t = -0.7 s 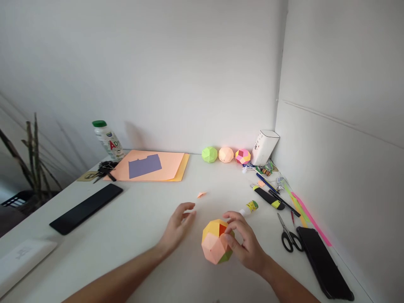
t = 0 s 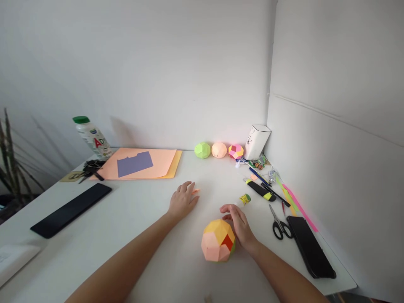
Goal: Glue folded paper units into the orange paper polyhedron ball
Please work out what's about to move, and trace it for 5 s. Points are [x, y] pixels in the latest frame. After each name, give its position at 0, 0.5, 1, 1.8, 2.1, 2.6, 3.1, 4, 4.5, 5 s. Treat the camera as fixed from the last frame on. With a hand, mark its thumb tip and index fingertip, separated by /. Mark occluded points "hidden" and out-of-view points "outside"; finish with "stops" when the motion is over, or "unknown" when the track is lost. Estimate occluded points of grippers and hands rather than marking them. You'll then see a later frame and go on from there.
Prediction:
small folded peach paper unit: [196, 191] [196, 195] [203, 203] [207, 205] [219, 201] [223, 204] stops
left hand: [196, 196]/[196, 186] [194, 196]/[197, 196] [206, 205]/[205, 205] [209, 202]/[207, 204] [221, 198]/[220, 200] [226, 204]/[223, 210] [227, 206]/[226, 210] [226, 208]/[223, 214] [223, 206]/[221, 210] [223, 206]/[221, 210]
right hand: [232, 205]/[223, 213] [230, 204]/[223, 214] [242, 198]/[235, 199] [234, 202]/[238, 195] [244, 192]/[242, 203] [249, 193]/[248, 196] [250, 193]/[249, 196] [245, 196]/[246, 196] [243, 205]/[245, 197] [244, 209]/[245, 199]

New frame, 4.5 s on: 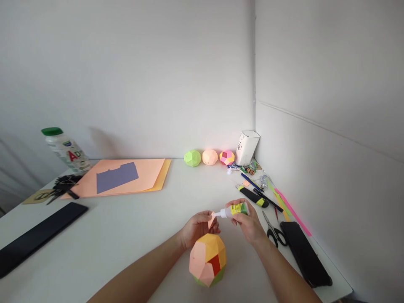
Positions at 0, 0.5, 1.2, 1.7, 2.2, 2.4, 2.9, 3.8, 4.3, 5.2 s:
small folded peach paper unit: [212, 220] [212, 220] [213, 216] [212, 212] [210, 210] [210, 211] [210, 210] [213, 213] stops
left hand: [214, 218]/[211, 223] [213, 218]/[211, 223] [213, 214]/[213, 218] [214, 214]/[213, 216] [214, 210]/[213, 216] [212, 207]/[212, 214] [214, 205]/[208, 215] [217, 211]/[216, 219] stops
right hand: [234, 215]/[236, 207] [235, 219]/[236, 208] [234, 228]/[233, 216] [242, 220]/[244, 207] [240, 215]/[242, 205] [238, 214]/[239, 205] [229, 216]/[232, 208] [229, 211]/[233, 209] [230, 211]/[235, 211] [232, 207]/[234, 206]

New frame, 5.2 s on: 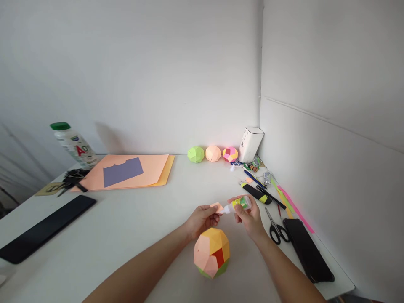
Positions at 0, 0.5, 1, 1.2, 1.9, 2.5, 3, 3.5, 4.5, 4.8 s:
small glue bottle with yellow-green label: [239, 204] [240, 203] [239, 204] [240, 204] [240, 206] [241, 205] [238, 206] [241, 203] [266, 194] [259, 197]
left hand: [220, 205]/[219, 215] [220, 204]/[220, 214] [220, 204]/[219, 214] [220, 204]/[219, 214] [220, 204]/[219, 214] [220, 205]/[218, 215] [219, 206]/[216, 215] [219, 205]/[219, 215] [216, 209]/[206, 218] [207, 237]/[218, 233]
right hand: [236, 203]/[238, 202] [239, 200]/[241, 200] [235, 204]/[237, 202] [237, 203]/[239, 201] [236, 205]/[237, 202] [237, 203]/[239, 201] [235, 204]/[237, 202] [243, 197]/[243, 198] [277, 187]/[268, 189] [270, 188]/[263, 190]

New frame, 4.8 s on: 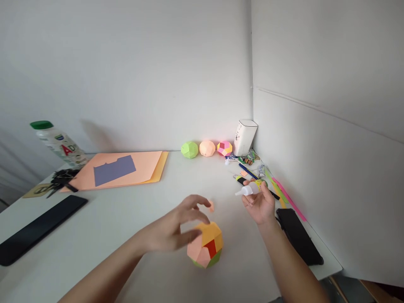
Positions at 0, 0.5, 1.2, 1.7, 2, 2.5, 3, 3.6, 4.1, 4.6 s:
multicolored paper polyhedron ball: [205, 244] [208, 247] [209, 244] [204, 237] [203, 237] [203, 236] [202, 236] [196, 227] stops
small glue bottle with yellow-green label: [252, 189] [245, 205] [227, 212] [236, 209] [234, 216] [232, 216] [230, 215] [229, 205] [224, 203] [229, 202]
left hand: [199, 229]/[210, 225] [205, 285]/[205, 223] [211, 278]/[208, 219] [207, 265]/[203, 217] [205, 259]/[200, 217] [205, 256]/[200, 216] [205, 255]/[198, 216] [200, 243]/[191, 209] [197, 239]/[189, 207] [194, 242]/[190, 207]
right hand: [262, 180]/[255, 181] [253, 200]/[244, 196] [235, 200]/[227, 205] [241, 205]/[237, 201] [235, 217]/[232, 209] [231, 219]/[229, 209] [231, 218]/[229, 210] [230, 202]/[227, 200] [226, 202]/[225, 197] [234, 204]/[233, 194]

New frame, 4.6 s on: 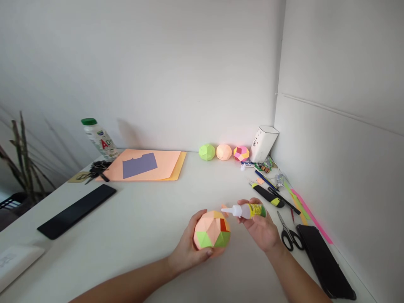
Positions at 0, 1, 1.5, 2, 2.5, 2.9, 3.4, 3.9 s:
multicolored paper polyhedron ball: [211, 232] [213, 243] [211, 241] [209, 238] [209, 238] [209, 238] [209, 238] [222, 264]
small glue bottle with yellow-green label: [249, 211] [261, 219] [258, 218] [254, 218] [251, 217] [250, 222] [248, 220] [257, 198]
left hand: [212, 249]/[207, 211] [205, 264]/[214, 218] [203, 258]/[211, 214] [200, 255]/[207, 213] [200, 254]/[207, 213] [197, 254]/[207, 212] [197, 252]/[207, 213] outside/[224, 239]
right hand: [254, 215]/[253, 204] [259, 221]/[254, 213] [257, 220]/[252, 212] [256, 221]/[251, 210] [254, 223]/[251, 209] [252, 233]/[252, 215] [248, 229]/[252, 215] [261, 195]/[254, 200]

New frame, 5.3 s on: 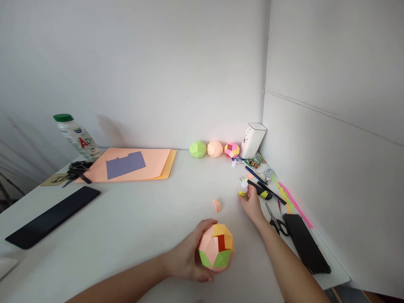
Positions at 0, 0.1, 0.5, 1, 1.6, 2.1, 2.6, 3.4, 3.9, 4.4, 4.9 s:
multicolored paper polyhedron ball: [217, 247] [217, 247] [217, 248] [217, 248] [217, 248] [217, 248] [218, 241] [212, 236] [211, 236] [211, 235] [208, 231]
small folded peach paper unit: [217, 205] [217, 205] [217, 205] [220, 208] [224, 212] [230, 214] [228, 216] [226, 223] [226, 224] [226, 226] [223, 229]
left hand: [210, 286]/[217, 222] [203, 275]/[216, 222] [211, 202]/[208, 210] unknown
right hand: [239, 196]/[244, 185] [239, 195]/[244, 184] [243, 201]/[245, 184] [250, 201]/[248, 188] [230, 215]/[226, 215] [230, 211]/[229, 216] [229, 213]/[230, 215] [226, 218]/[230, 224] [225, 220]/[229, 226] [225, 222]/[229, 228] [224, 225]/[228, 233]

